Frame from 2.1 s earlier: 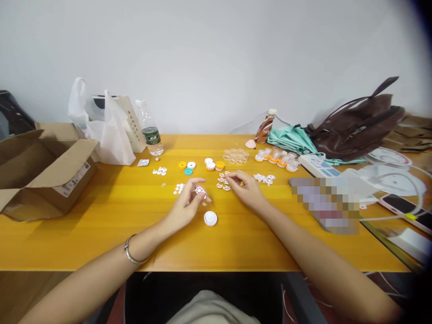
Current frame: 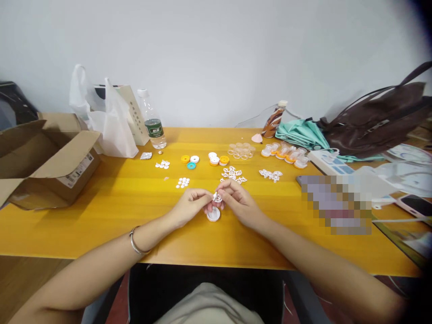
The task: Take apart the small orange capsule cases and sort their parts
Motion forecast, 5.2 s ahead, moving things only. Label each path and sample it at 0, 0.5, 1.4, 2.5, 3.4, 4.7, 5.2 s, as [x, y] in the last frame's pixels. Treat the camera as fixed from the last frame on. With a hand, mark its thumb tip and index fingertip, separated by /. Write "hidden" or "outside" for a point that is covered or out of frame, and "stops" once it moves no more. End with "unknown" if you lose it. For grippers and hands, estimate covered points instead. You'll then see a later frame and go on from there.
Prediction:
white round cover: [213, 214] [213, 214] [213, 214] [213, 214] [213, 212] [220, 150] [221, 155]
small white plastic insert: [216, 196] [208, 188] [210, 189] [277, 172] hidden hidden hidden
left hand: [216, 196]/[216, 207] [209, 189]/[209, 198] [210, 189]/[209, 200] [211, 196]/[211, 199] [215, 225]/[209, 212] [211, 222]/[214, 210] [210, 221]/[214, 210]
right hand: [218, 192]/[219, 193] [217, 197]/[217, 194] [220, 188]/[215, 180] [274, 166]/[275, 167] [210, 226]/[217, 210] [219, 156]/[220, 152] [231, 145]/[228, 146]

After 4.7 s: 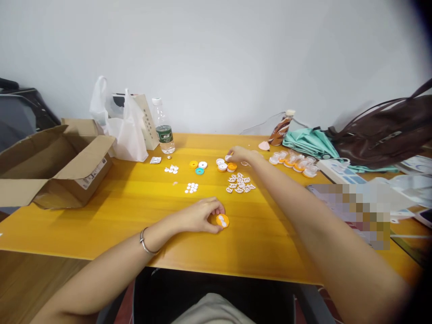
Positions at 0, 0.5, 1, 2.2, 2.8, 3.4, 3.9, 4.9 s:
tiny white gear: [224, 224] [224, 224] [224, 224] [224, 222] [222, 219] [190, 186] [195, 187] hidden
left hand: [221, 229]/[224, 217] [220, 228]/[224, 217] [223, 233]/[224, 218] [221, 220]/[220, 222] [222, 218]/[218, 218] [188, 185]/[187, 187] [195, 191]/[192, 192] [227, 219]/[221, 217]
right hand: [227, 163]/[227, 159] [240, 153]/[236, 154] [224, 237]/[225, 214] [224, 229]/[226, 218] [225, 226]/[226, 217] stops

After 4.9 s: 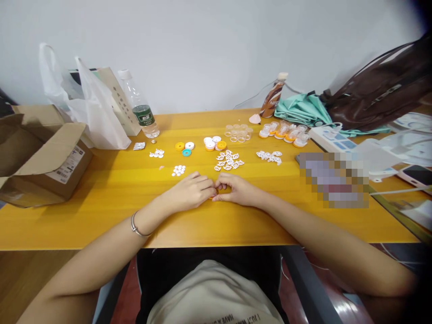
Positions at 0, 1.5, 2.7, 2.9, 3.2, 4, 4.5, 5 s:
left hand: [214, 196]/[209, 195] [201, 183]/[202, 181] [210, 192]/[207, 192] [210, 192]/[207, 192] [209, 191]/[207, 191] [208, 192]/[205, 190] [203, 183]/[202, 182] [159, 168]/[157, 169]

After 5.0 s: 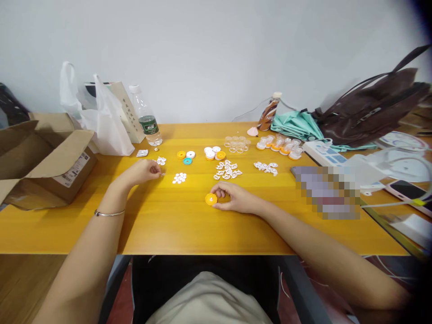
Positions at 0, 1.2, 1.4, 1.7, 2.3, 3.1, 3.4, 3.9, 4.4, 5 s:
orange base disc: [211, 199] [214, 192] [192, 167] [188, 158] stops
small white wheel: hidden [212, 199] [212, 199] [212, 199] [212, 199] [162, 166] [158, 160] [153, 153] hidden hidden
clear capsule dome: hidden hidden hidden hidden hidden hidden hidden [226, 179] [216, 194] [214, 191]
white and orange capsule base: hidden hidden hidden hidden hidden hidden hidden [223, 186] [214, 198] [212, 195]
white inner mechanism: hidden hidden hidden hidden hidden hidden hidden [225, 181] [215, 195] [214, 192]
left hand: [161, 175]/[158, 176] [206, 197]/[209, 197] [190, 171]/[191, 171] [188, 161]/[188, 163] [215, 202]/[215, 199] [175, 167]/[176, 169] [148, 157]/[148, 158] [155, 152]/[154, 151] [221, 209]/[211, 200] [217, 208]/[207, 199]
right hand: [215, 205]/[213, 197] [214, 200]/[212, 189] [217, 188]/[215, 178] [223, 180]/[219, 175] [242, 162]/[239, 161] [257, 144]/[259, 138] [257, 142]/[255, 136] [225, 185]/[219, 174] [210, 205]/[214, 194] [206, 198]/[215, 191]

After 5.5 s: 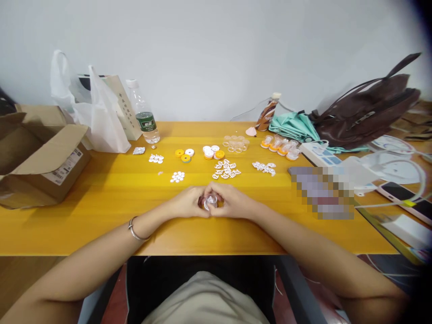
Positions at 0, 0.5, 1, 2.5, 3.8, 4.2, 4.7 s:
clear capsule dome: [211, 200] [211, 199] [211, 199] [214, 197] [260, 144] [248, 146] hidden
left hand: [208, 212]/[208, 204] [211, 214]/[215, 197] [209, 212]/[211, 201] [208, 209]/[215, 196] [213, 212]/[211, 200] stops
right hand: [211, 207]/[208, 199] [210, 210]/[207, 192] [207, 208]/[205, 185] [210, 202]/[207, 192] [256, 146]/[263, 138] [249, 154]/[254, 143] [231, 168]/[234, 164]

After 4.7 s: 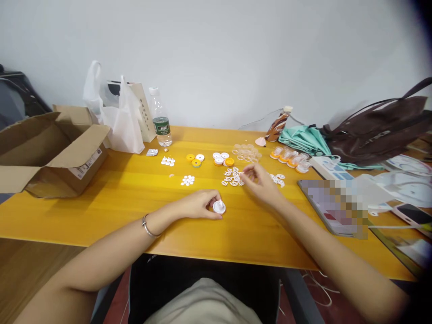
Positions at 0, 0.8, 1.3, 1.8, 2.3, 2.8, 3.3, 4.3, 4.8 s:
white inner mechanism: [220, 204] [217, 207] [220, 205] [224, 180] [224, 181] [220, 184] [220, 190] stops
left hand: [221, 220]/[219, 207] [223, 227]/[213, 210] [222, 221]/[214, 210] [221, 225]/[214, 202] [223, 186]/[228, 183] [220, 193]/[221, 183] [220, 187]/[219, 188] [216, 186]/[217, 189] [214, 189]/[213, 197]
right hand: [241, 177]/[243, 173] [217, 211]/[214, 208] [220, 208]/[220, 207] [224, 186]/[225, 188] [226, 186]/[225, 194] [223, 188]/[222, 180] [224, 196]/[222, 188] [218, 197]/[217, 190] [223, 187]/[222, 191]

